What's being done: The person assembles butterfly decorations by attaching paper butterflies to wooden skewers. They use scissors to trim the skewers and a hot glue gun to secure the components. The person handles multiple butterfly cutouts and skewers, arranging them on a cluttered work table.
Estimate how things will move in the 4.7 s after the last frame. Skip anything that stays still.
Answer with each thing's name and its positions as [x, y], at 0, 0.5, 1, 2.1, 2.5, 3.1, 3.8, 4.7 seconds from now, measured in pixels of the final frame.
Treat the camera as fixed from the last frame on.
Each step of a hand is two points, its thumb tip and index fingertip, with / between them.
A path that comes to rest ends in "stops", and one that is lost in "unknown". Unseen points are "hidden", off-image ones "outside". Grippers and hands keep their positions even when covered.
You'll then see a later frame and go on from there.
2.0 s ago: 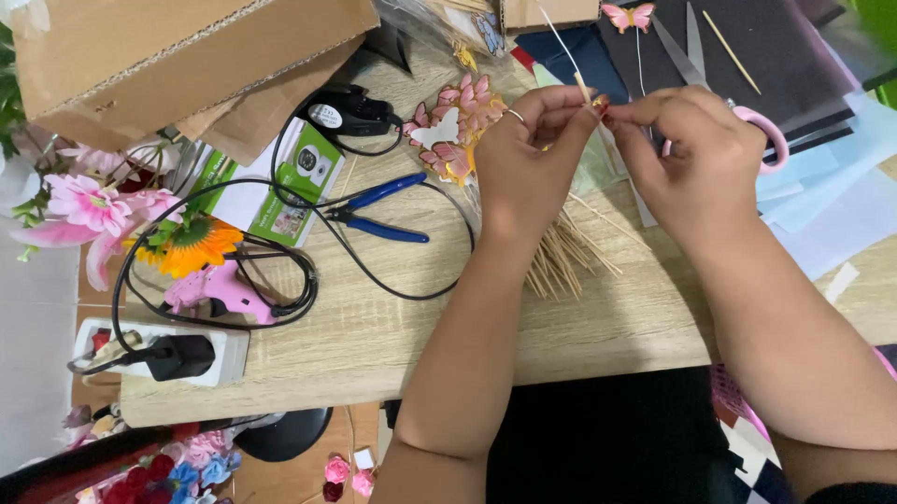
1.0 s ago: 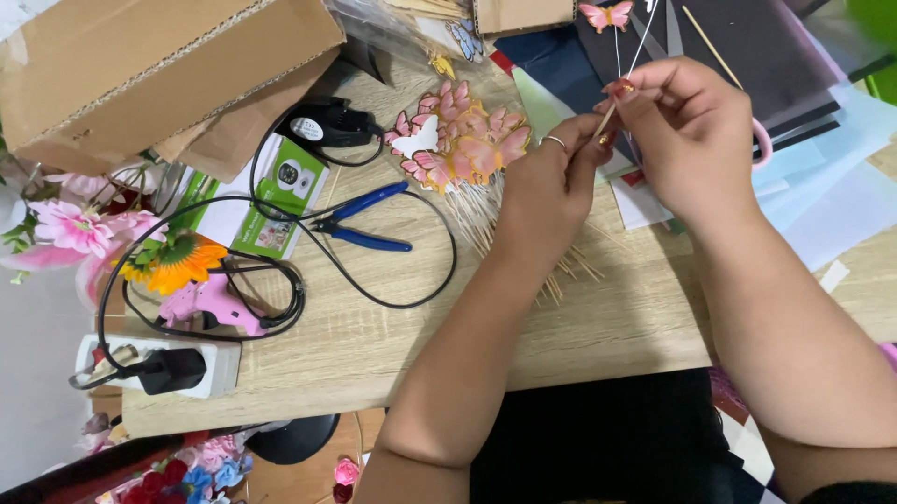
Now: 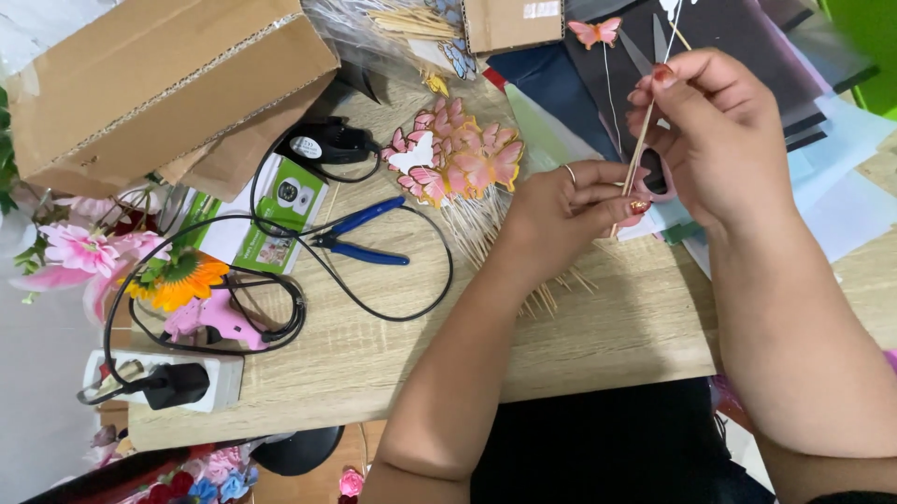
wooden skewer: [636, 158] [635, 166] [628, 175] [615, 168] [582, 124] [516, 105] [503, 106] [455, 106]
large pink and yellow paper butterfly on white wire: [676, 20] [686, 25] [683, 31] [669, 37] [709, 38] [666, 55] [642, 45] [541, 85]
left hand: [636, 204]/[644, 176] [642, 218]/[643, 192] [628, 232]/[631, 208] [610, 219]/[620, 200] [576, 176]/[589, 173] [596, 167]/[533, 174] [586, 161]/[521, 169] [551, 136]/[492, 150]
right hand: [656, 77]/[658, 85] [657, 77]/[661, 76] [656, 79]/[664, 84] [640, 93]/[634, 98] [688, 58]/[684, 34] [631, 108]/[615, 125] [603, 122]/[604, 114] [568, 177]/[564, 163]

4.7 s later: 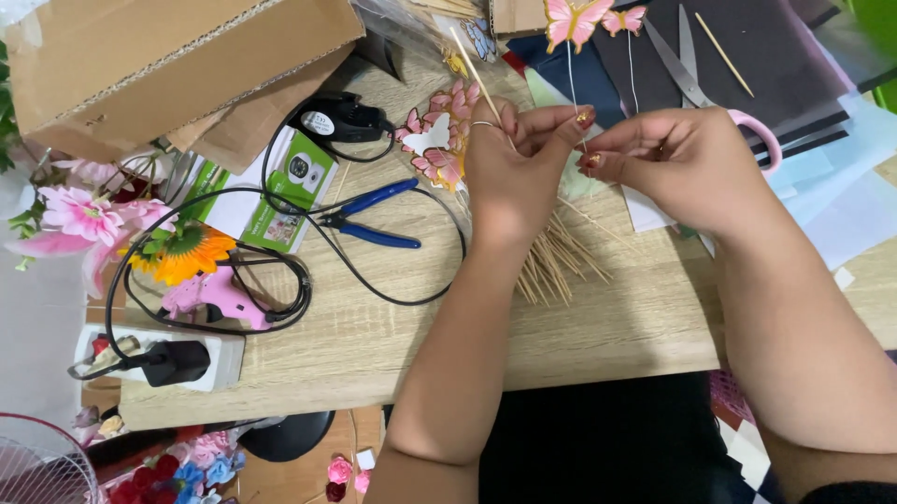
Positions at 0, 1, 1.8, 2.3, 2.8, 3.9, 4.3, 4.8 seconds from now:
right hand: [590, 164]/[585, 150] [608, 157]/[581, 161] [595, 192]/[592, 177] [595, 191]/[591, 176] [595, 173]/[586, 180] [591, 166]/[579, 174] [587, 174]/[581, 190] [591, 187]/[590, 159]

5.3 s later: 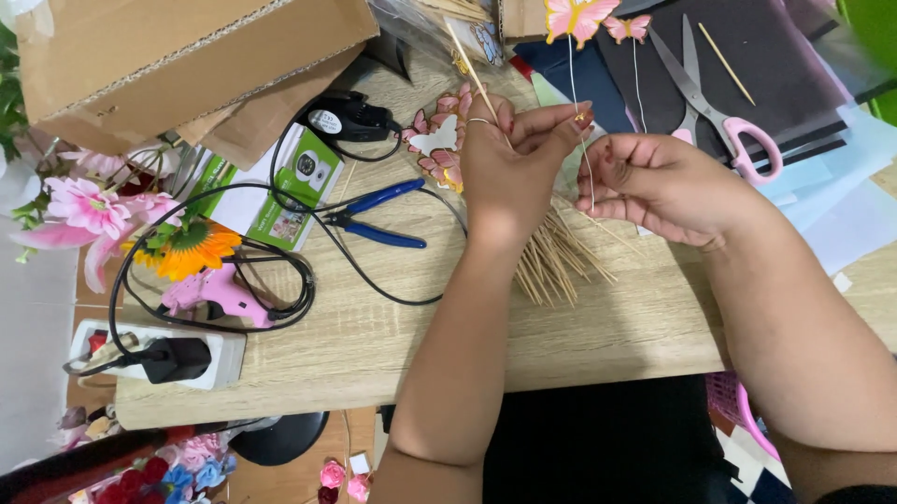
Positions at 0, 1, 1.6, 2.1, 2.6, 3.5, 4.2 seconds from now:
wooden skewer: [476, 80] [479, 84] [465, 85] [487, 85] [597, 104] [637, 111] [615, 105]
large pink and yellow paper butterfly on white wire: [572, 76] [572, 75] [560, 73] [549, 63] [648, 42] [631, 48] [631, 48]
left hand: [579, 120]/[514, 127] [588, 115]/[521, 120] [571, 109]/[510, 120] [586, 114]/[518, 131] [610, 129]/[599, 155] [633, 143]/[625, 157] [615, 142]/[622, 148]
right hand: [598, 165]/[591, 178] [599, 165]/[590, 179] [598, 155]/[580, 171] [604, 157]/[599, 154] [673, 120]/[664, 128] [644, 111]/[645, 81] [730, 77]/[723, 72]

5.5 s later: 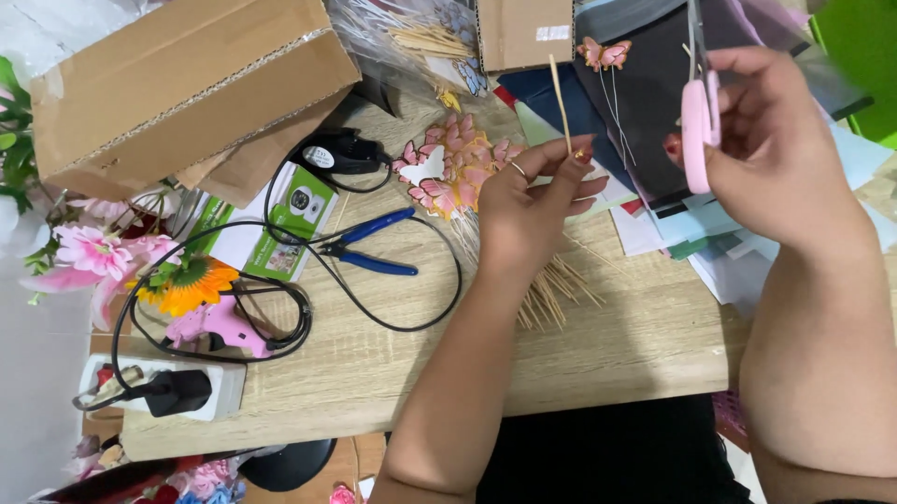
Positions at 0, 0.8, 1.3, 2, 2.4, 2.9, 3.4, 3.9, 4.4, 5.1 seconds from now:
wooden skewer: [563, 112] [590, 117] [592, 127] [587, 135] [584, 141] [577, 145] [578, 146] [592, 149] [588, 151] [583, 156]
pink-handled scissors: [698, 84] [611, 153] [605, 137] [600, 131] [600, 138] stops
left hand: [583, 155]/[589, 144] [602, 171]/[594, 166] [607, 178]/[599, 174] [602, 187]/[596, 183] [600, 198]/[595, 192] [601, 197]/[595, 197] [598, 196]/[593, 194] [607, 200]/[607, 198] [610, 205]/[605, 206] [603, 201]/[601, 204]
right hand: [686, 147]/[709, 67] [630, 246]/[611, 135] [608, 244]/[615, 126] [614, 208]/[621, 129] [619, 208]/[621, 136] [621, 212]/[628, 144] [625, 206]/[629, 145] [630, 216]/[634, 136] [637, 213]/[633, 142] [634, 200]/[635, 147]

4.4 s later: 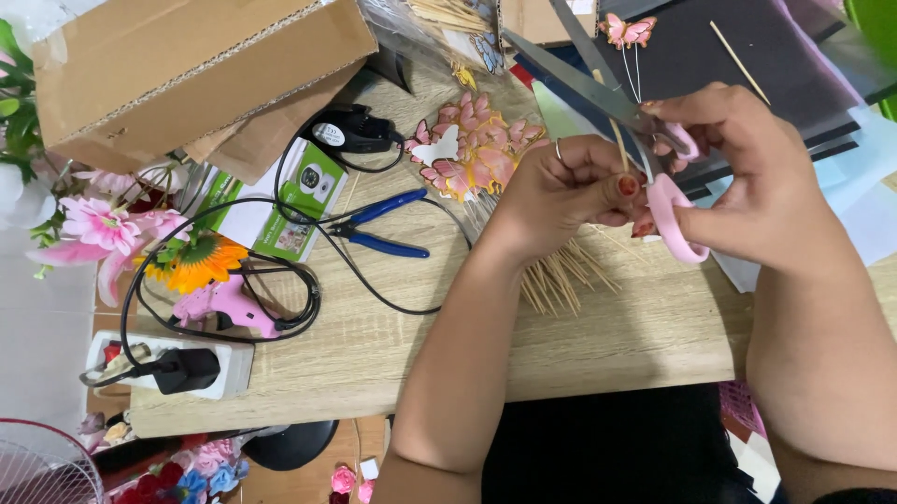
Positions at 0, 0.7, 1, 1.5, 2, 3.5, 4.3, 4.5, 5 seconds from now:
wooden skewer: [615, 129] [610, 134] [606, 112] [524, 70] [588, 77] [686, 140] outside outside outside
pink-handled scissors: [635, 119] [633, 118] [630, 120] [752, 66] [703, 104] [705, 118] stops
left hand: [637, 186]/[631, 187] [629, 181]/[626, 185] [621, 173]/[619, 171] [557, 109]/[562, 106] [611, 133]/[612, 133] [671, 201]/[665, 194] outside outside outside
right hand: [662, 195]/[663, 120] [660, 182]/[665, 125] [637, 228]/[660, 116] [718, 115]/[774, 41] [685, 172]/[749, 122] [752, 50]/[767, 48] outside outside outside

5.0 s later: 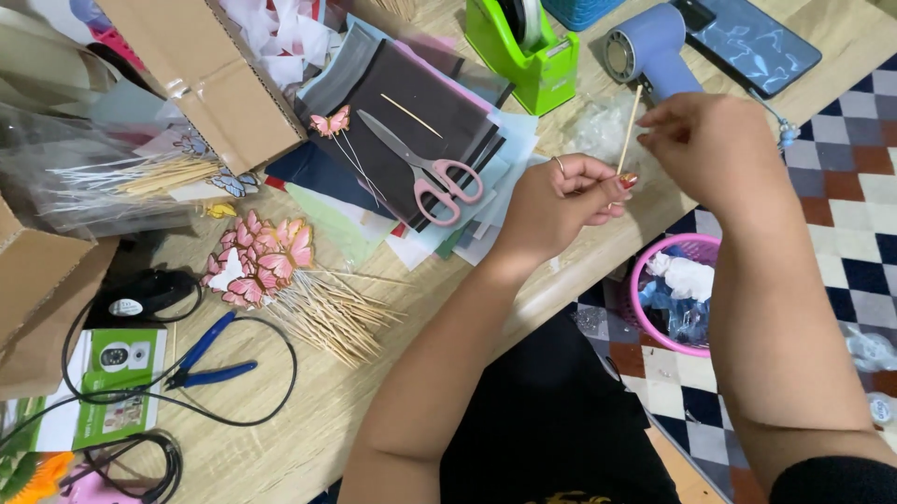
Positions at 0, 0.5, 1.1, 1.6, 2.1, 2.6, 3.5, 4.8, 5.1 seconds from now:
wooden skewer: [628, 134] [603, 136] [582, 140] [465, 179] [328, 215] [345, 223] [342, 218] [342, 211] [349, 219]
left hand: [624, 181]/[625, 185] [600, 183]/[602, 187] [582, 186]/[586, 187] [472, 232]/[476, 224] [352, 252]/[357, 248] [368, 264]/[374, 257] [354, 262]/[358, 258] [342, 261]/[352, 260] [326, 266]/[345, 266]
right hand: [658, 136]/[643, 131] [614, 129]/[621, 135] [639, 111]/[652, 107] [469, 182]/[450, 157] [314, 203]/[307, 199] [330, 206]/[326, 209] [339, 214]/[341, 211] [349, 190]/[354, 192] [372, 185]/[377, 191]

